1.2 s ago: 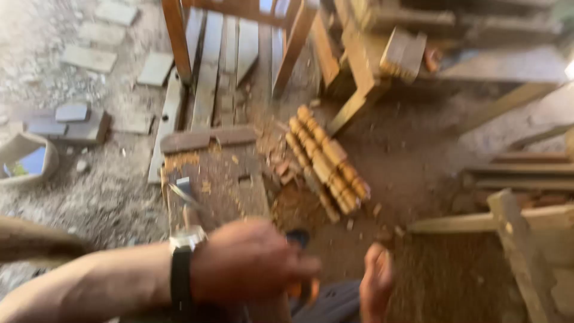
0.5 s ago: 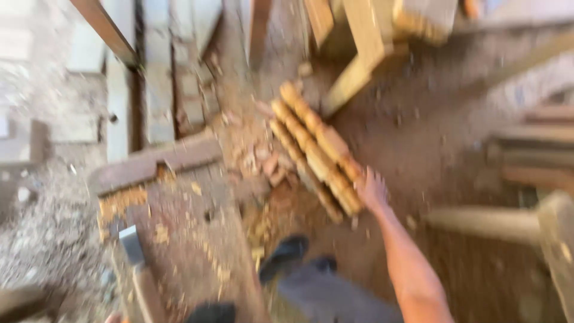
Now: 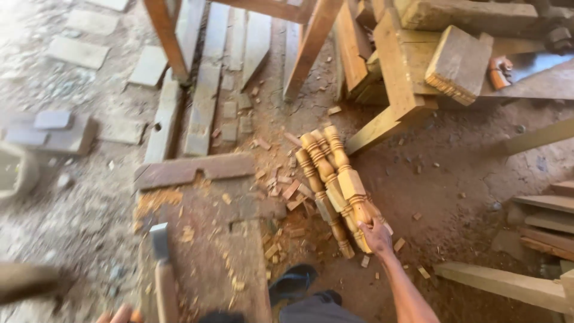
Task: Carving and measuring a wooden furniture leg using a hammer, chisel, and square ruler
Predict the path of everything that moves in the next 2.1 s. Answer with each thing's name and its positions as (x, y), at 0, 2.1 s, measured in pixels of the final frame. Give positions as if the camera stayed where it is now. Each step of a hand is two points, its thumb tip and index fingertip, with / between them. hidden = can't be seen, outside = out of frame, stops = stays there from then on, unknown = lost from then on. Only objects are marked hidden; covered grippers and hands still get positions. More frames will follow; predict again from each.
right hand: (358, 225)/(366, 223) (233, 208)/(233, 179)

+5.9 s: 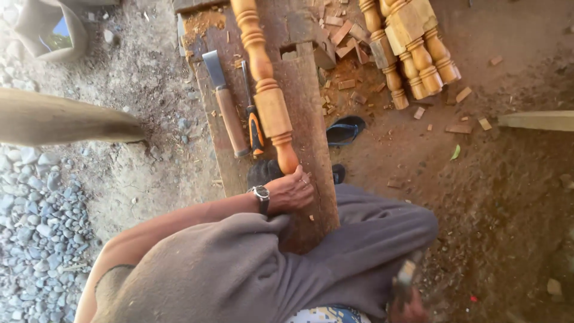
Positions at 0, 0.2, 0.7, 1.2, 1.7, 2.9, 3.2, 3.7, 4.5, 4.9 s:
claw hammer: hidden (390, 261) (392, 257) (390, 245) (388, 234) (378, 225) (379, 226) (381, 233) (388, 230) (388, 222)
left hand: (304, 195)/(308, 191) (305, 199)/(313, 198) (311, 201)/(317, 197) (307, 204)/(318, 199) (307, 203)/(310, 195) (272, 119)/(286, 112) (269, 110)/(282, 106) (271, 113)/(284, 109) (229, 108)/(241, 98) (227, 113)/(241, 106)

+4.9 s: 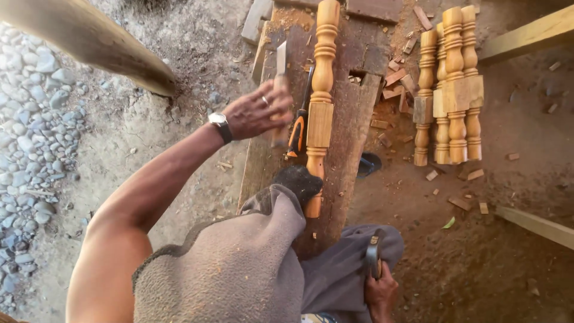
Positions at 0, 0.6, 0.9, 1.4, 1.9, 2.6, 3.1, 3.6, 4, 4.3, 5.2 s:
wide chisel with wooden handle: (281, 95) (262, 80) (264, 90) (265, 90) (267, 90) (270, 91) (278, 98) (304, 93) (300, 102) (303, 103) (313, 107)
claw hammer: (376, 262) (377, 267) (378, 271) (378, 273) (378, 273) (378, 270) (385, 226) (404, 172) (359, 141) (356, 141) (409, 170)
left hand: (270, 108)/(287, 106) (275, 67)/(271, 63) (269, 74)/(264, 71) (272, 77)/(266, 72) (274, 76)/(269, 73) (286, 78)/(280, 75) (300, 92)/(293, 87) (325, 95)/(315, 86) (314, 96)/(309, 103) (329, 112)/(327, 82) (330, 124)/(321, 116)
right hand: (369, 265)/(375, 265) (371, 270)/(375, 275) (371, 273)/(375, 280) (372, 275)/(375, 282) (372, 274)/(375, 282) (372, 274)/(376, 277) (374, 228)/(373, 237) (375, 176)/(384, 180) (363, 160)/(371, 158) (376, 171)/(377, 157) (401, 180)/(404, 185)

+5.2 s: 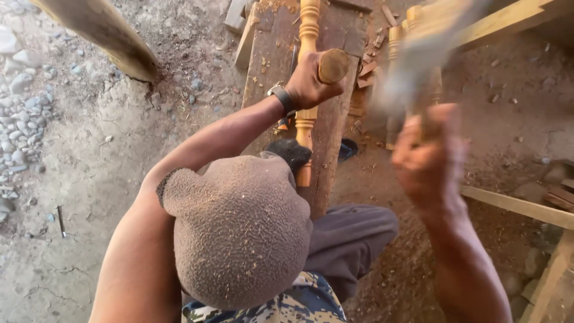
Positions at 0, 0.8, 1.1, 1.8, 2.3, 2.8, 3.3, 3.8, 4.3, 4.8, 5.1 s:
wide chisel with wooden handle: (328, 70) (324, 60) (331, 48) (339, 61) (338, 69) (339, 73) (333, 70) (332, 66) (321, 48) (295, 46) (278, 45)
claw hammer: (423, 108) (324, 154) (325, 156) (371, 149) (367, 148) (368, 143) (425, 103) (470, 143) (397, 142) (380, 207) (362, 222)
left hand: (345, 83)/(336, 77) (346, 68)/(337, 54) (346, 59)/(344, 51) (349, 72)/(349, 58) (349, 80)/(346, 67) (351, 83)/(346, 69) (342, 81)/(345, 68) (342, 78)/(344, 64) (335, 54)/(332, 52) unknown
right hand: (415, 120)/(420, 121) (296, 162)/(311, 160) (307, 161)/(312, 156) (353, 150)/(362, 155) (346, 151)/(358, 154) (347, 148)/(359, 151) (396, 100)/(409, 103) (475, 95)/(479, 100) (381, 158)/(388, 164) (370, 217)/(362, 220) (354, 227)/(359, 238)

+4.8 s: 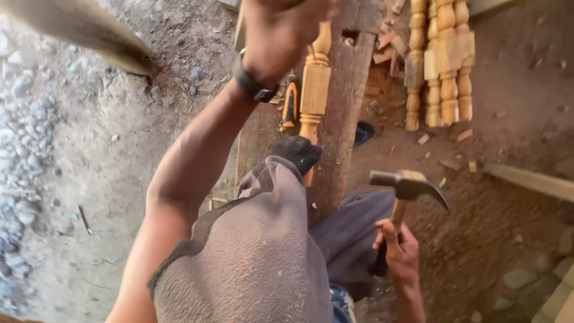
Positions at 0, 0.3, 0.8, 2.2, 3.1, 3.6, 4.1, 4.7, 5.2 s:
wide chisel with wooden handle: (297, 43) (275, 43) (277, 46) (279, 73) (294, 71) (276, 59) (275, 72) (278, 75) (294, 64)
claw hammer: (396, 217) (375, 227) (373, 226) (370, 224) (394, 192) (397, 110) (371, 122) (384, 143) (394, 179)
right hand: (385, 230)/(375, 229) (365, 234)/(370, 243) (365, 234)/(368, 240) (361, 233)/(363, 240) (380, 201)/(389, 211) (402, 119)/(417, 130) (410, 135)/(401, 123) (403, 147)/(406, 150) (389, 194)/(393, 197)

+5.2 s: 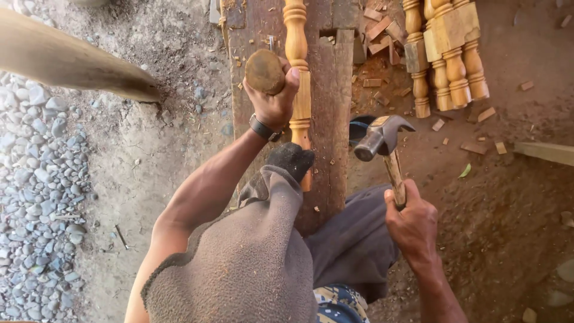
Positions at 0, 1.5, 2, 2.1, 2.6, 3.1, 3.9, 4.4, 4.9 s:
wide chisel with wooden handle: (270, 77) (265, 99) (260, 85) (261, 82) (219, 23) (234, 20) (244, 112) (138, 280) (116, 281)
claw hammer: (395, 178) (354, 139) (366, 157) (380, 182) (394, 209) (409, 188) (407, 187) (404, 201) (313, 172)
left hand: (294, 72)/(289, 72) (294, 101)/(293, 110) (283, 101)/(275, 96) (284, 72)/(249, 67) (248, 29)/(246, 26) (258, 39)/(248, 27) (267, 93)/(256, 88) (178, 231)/(131, 229) (137, 269)/(110, 267)
right hand: (391, 193)/(395, 197) (381, 144)/(377, 127) (384, 170)/(385, 158) (383, 187)/(398, 185) (382, 216)/(382, 225) (393, 196)/(385, 203) (392, 194)/(387, 202) (394, 213)/(404, 210) (310, 180)/(317, 172)

